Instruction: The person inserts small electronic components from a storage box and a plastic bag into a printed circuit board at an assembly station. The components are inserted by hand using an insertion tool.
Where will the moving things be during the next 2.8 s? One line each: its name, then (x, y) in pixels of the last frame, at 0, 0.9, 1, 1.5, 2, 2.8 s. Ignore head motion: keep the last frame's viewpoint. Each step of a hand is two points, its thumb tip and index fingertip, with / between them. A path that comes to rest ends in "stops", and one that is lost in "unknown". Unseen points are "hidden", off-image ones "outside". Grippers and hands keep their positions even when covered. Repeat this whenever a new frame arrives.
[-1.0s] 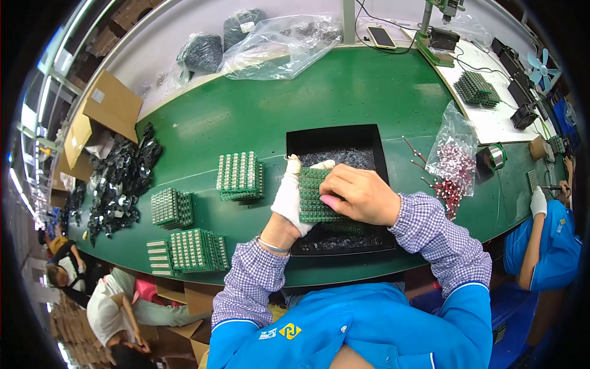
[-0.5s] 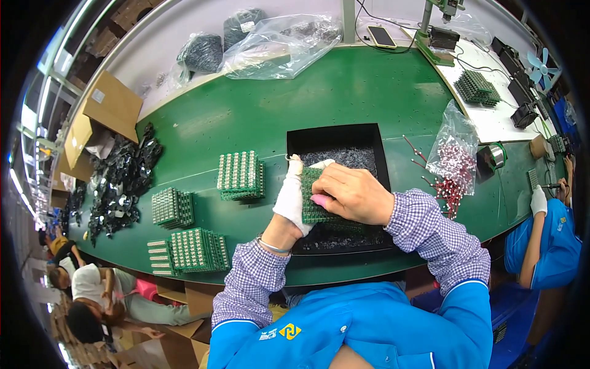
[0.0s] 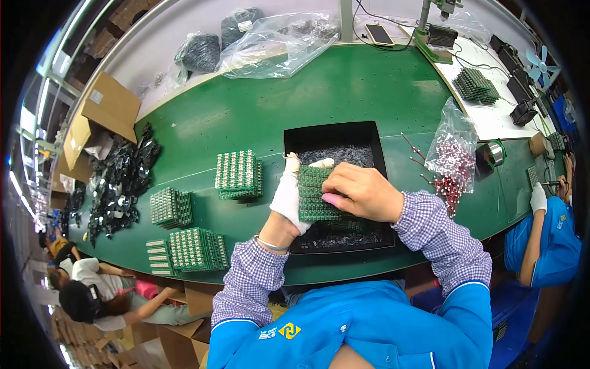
right hand: (332, 197)/(333, 190) (339, 192)/(339, 185) (343, 192)/(344, 184) (338, 197)/(337, 192) (344, 195)/(342, 191) (340, 201)/(341, 195)

